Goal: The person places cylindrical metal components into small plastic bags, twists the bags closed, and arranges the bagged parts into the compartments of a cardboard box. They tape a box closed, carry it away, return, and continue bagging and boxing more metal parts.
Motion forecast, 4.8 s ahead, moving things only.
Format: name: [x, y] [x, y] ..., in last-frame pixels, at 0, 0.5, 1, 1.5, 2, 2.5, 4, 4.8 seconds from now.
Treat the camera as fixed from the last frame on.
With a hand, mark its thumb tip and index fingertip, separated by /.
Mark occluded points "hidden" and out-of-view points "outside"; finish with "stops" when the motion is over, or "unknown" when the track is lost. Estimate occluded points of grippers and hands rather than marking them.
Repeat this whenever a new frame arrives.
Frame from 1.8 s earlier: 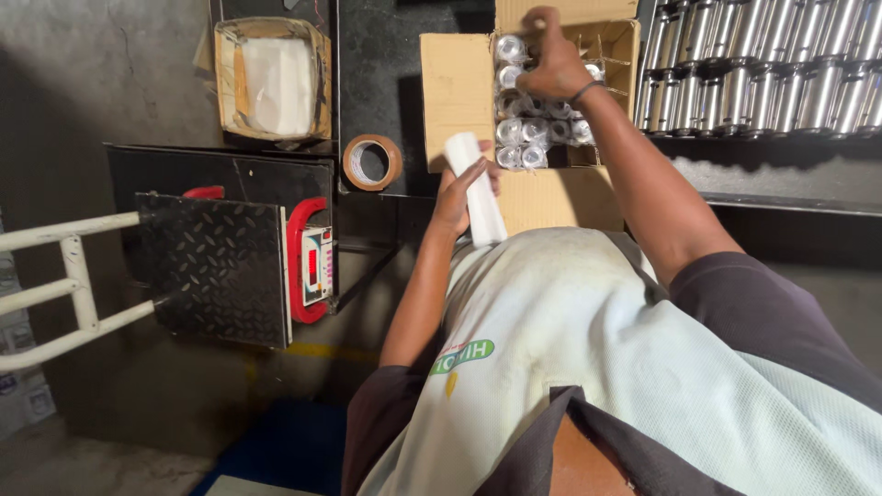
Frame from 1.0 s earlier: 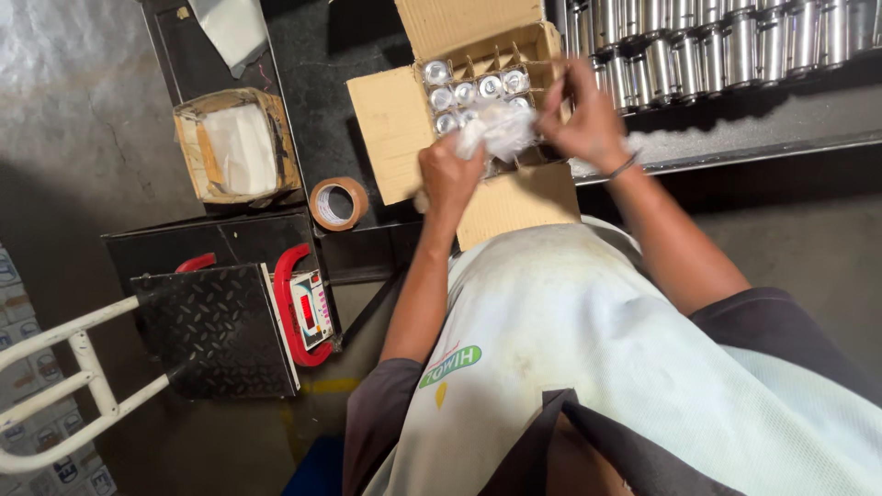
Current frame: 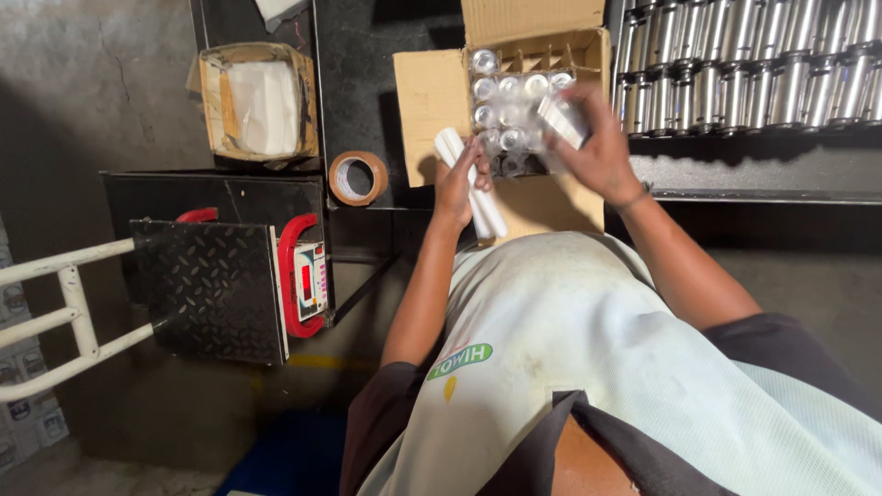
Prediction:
white bundle of plastic bags: [470, 183] [468, 183] [520, 159] [507, 145] [497, 134] [479, 173] [506, 143] [482, 183]
metal cylinder: [561, 123] [508, 62] stops
metal cylinder: hidden hidden hidden hidden [611, 88] [560, 155] [536, 60] [536, 60]
metal cylinder: hidden hidden hidden hidden hidden hidden [672, 46] [619, 92]
small clear plastic bag: [540, 117] [510, 59] [510, 59] [510, 59] [510, 59] [510, 59] hidden hidden
small clear plastic bag: hidden hidden hidden [547, 155] [542, 125] [537, 149] [537, 59] [537, 59]
small clear plastic bag: hidden hidden hidden hidden hidden hidden [547, 132] [598, 69]
left hand: [474, 143]/[478, 148] [477, 156]/[478, 142] [521, 132]/[528, 123] [536, 154]/[528, 145] [522, 124]/[506, 134] [478, 130]/[484, 144] [527, 141]/[512, 142] [488, 140]/[492, 151]
right hand: [546, 134]/[557, 99] [516, 114]/[516, 106] [545, 152]/[550, 143] [550, 162]/[558, 117] [627, 91]/[616, 117] [552, 155]/[543, 141] [651, 40]/[677, 50] [599, 93]/[617, 67]

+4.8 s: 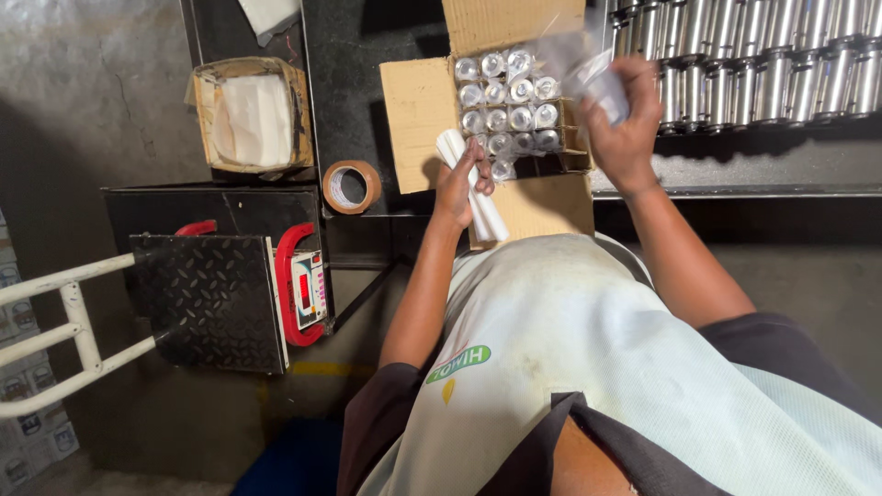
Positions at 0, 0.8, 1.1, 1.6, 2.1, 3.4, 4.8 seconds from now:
white bundle of plastic bags: [471, 186] [475, 168] [490, 157] [489, 155] [489, 174] [523, 159] [507, 171]
metal cylinder: [601, 91] [546, 53] stops
metal cylinder: hidden hidden hidden [615, 153] [557, 181] hidden hidden
small clear plastic bag: [579, 69] [548, 54] [548, 54] [548, 54] [548, 54] hidden hidden
small clear plastic bag: hidden [537, 167] [528, 157] [524, 148] [544, 167] hidden hidden
left hand: [476, 143]/[480, 154] [501, 143]/[497, 133] [509, 164]/[501, 161] [511, 148]/[499, 147] [511, 146]/[515, 147] [536, 170]/[529, 161] [528, 143]/[530, 148]
right hand: [582, 93]/[598, 66] [544, 140]/[554, 134] [564, 160]/[576, 121] [635, 147]/[627, 158] [556, 182]/[551, 157] [552, 187]/[555, 155] [571, 177]/[564, 158]

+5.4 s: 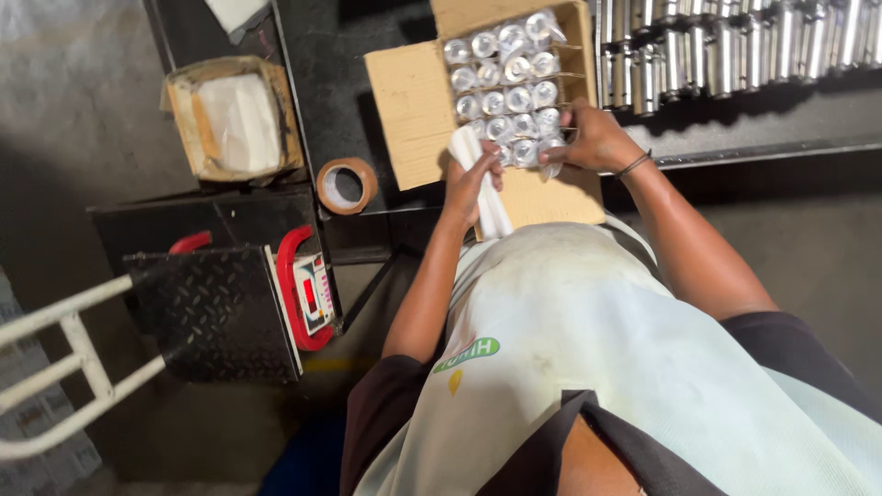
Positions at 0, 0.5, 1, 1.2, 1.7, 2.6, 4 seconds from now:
white bundle of plastic bags: [481, 183] [538, 138] [524, 133] [507, 140] [508, 139] [558, 145] [490, 161]
metal cylinder: hidden hidden hidden [628, 156] [677, 145] [584, 151] [587, 122]
small clear plastic bag: hidden [566, 121] [570, 128] [543, 145] [543, 136] [499, 122] hidden
left hand: [497, 152]/[497, 150] [530, 97]/[543, 79] [553, 131]/[556, 120] [520, 148]/[509, 136] [527, 136]/[513, 134] [565, 147]/[565, 132] [507, 124]/[512, 121]
right hand: [538, 158]/[563, 131] [570, 96]/[573, 100] [587, 146]/[588, 106] [633, 168]/[643, 132] [654, 147]/[679, 141] [583, 166]/[588, 138] [585, 124]/[591, 98]

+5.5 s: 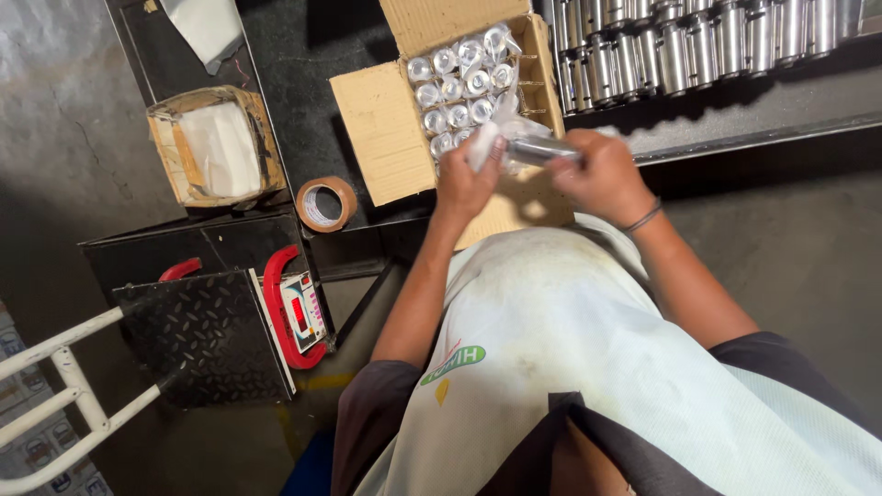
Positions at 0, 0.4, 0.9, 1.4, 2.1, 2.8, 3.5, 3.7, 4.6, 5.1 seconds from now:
white bundle of plastic bags: [482, 146] [461, 182] [457, 194] [461, 170] [467, 146] [452, 189] [461, 168] [457, 169] [455, 153] [459, 152]
metal cylinder: [543, 152] [543, 162] [541, 116] stops
metal cylinder: hidden hidden hidden hidden [604, 64] [536, 123] [532, 94] stops
small clear plastic bag: [510, 127] [517, 152] hidden hidden hidden hidden hidden hidden hidden hidden
small clear plastic bag: hidden hidden hidden [512, 141] [504, 154] [514, 107] hidden hidden hidden hidden
left hand: [512, 145]/[510, 137] [474, 143]/[476, 149] [473, 168]/[473, 166] [469, 139]/[472, 128] [487, 141]/[471, 150] [453, 147]/[461, 161] [460, 150]/[463, 135] [467, 140]/[474, 135] [476, 145]/[462, 145] [483, 143]/[468, 144]
right hand: [570, 156]/[562, 147] [538, 159]/[532, 144] [555, 110]/[548, 95] [509, 132]/[520, 129] [595, 85]/[608, 103] [528, 131]/[529, 115] [485, 148]/[491, 129] [507, 127]/[507, 132] [560, 182]/[573, 151] [606, 98]/[637, 90]

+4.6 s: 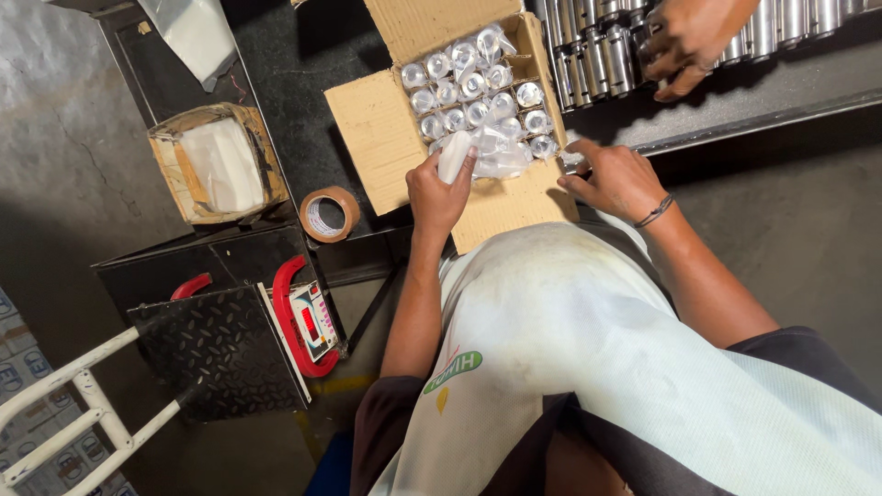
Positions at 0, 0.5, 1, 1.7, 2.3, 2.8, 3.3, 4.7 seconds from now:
white bundle of plastic bags: [453, 157] [458, 157] [499, 153] [456, 191] [446, 160] [461, 141] [501, 151] [440, 218]
metal cylinder: hidden [644, 56] [532, 137] [523, 58] [521, 66] stops
metal cylinder: hidden hidden hidden hidden hidden [701, 30] [536, 131] [517, 33]
small clear plastic bag: hidden hidden hidden hidden [503, 159] [478, 149] [458, 167] hidden
left hand: [475, 148]/[460, 149] [481, 146]/[467, 148] [501, 148]/[502, 139] [464, 162]/[469, 164] [474, 137]/[469, 131] [477, 137]/[470, 146] [510, 141]/[511, 139] [461, 217]/[447, 203]
right hand: [562, 179]/[573, 146] [604, 90]/[635, 79] [525, 150]/[520, 126] [526, 57]/[517, 34] [521, 137]/[533, 124] [664, 64]/[696, 45] [528, 137]/[520, 117] [614, 106]/[579, 124]

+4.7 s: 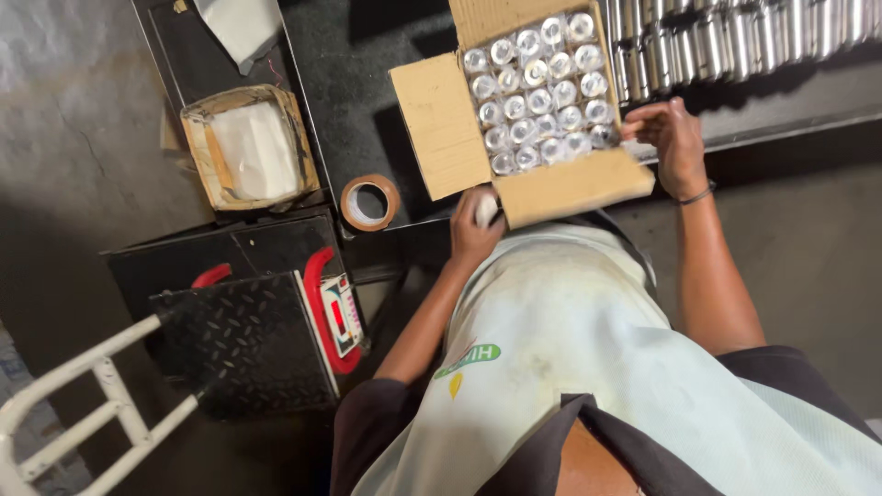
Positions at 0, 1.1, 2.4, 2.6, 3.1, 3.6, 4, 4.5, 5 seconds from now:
cardboard box with dividers: [537, 99] [536, 110] [512, 161] [510, 166] [511, 165] [521, 167] [536, 153] [532, 165] [524, 164]
roll of brown tape: [369, 203] [369, 203] [369, 203] [369, 203] [369, 203] [369, 203] [378, 206] [521, 124] [545, 153]
white bundle of plastic bags: [485, 209] [473, 196] [414, 172] [408, 184] [458, 178] [473, 178] [487, 209] [513, 197] [512, 201]
left hand: [508, 209]/[493, 195] [498, 184]/[488, 162] [467, 186]/[381, 146] [460, 187]/[373, 147] [485, 160]/[481, 120] [492, 160]/[487, 132] [543, 169]/[535, 136] [542, 179]/[524, 150] [552, 189]/[535, 170]
right hand: [675, 101]/[634, 119] [679, 128]/[607, 129] [559, 136]/[573, 75] [529, 199]/[532, 133] [520, 200]/[526, 141] [529, 226]/[543, 130] [407, 192]/[398, 176] [539, 120]/[515, 109] [562, 108]/[556, 105]

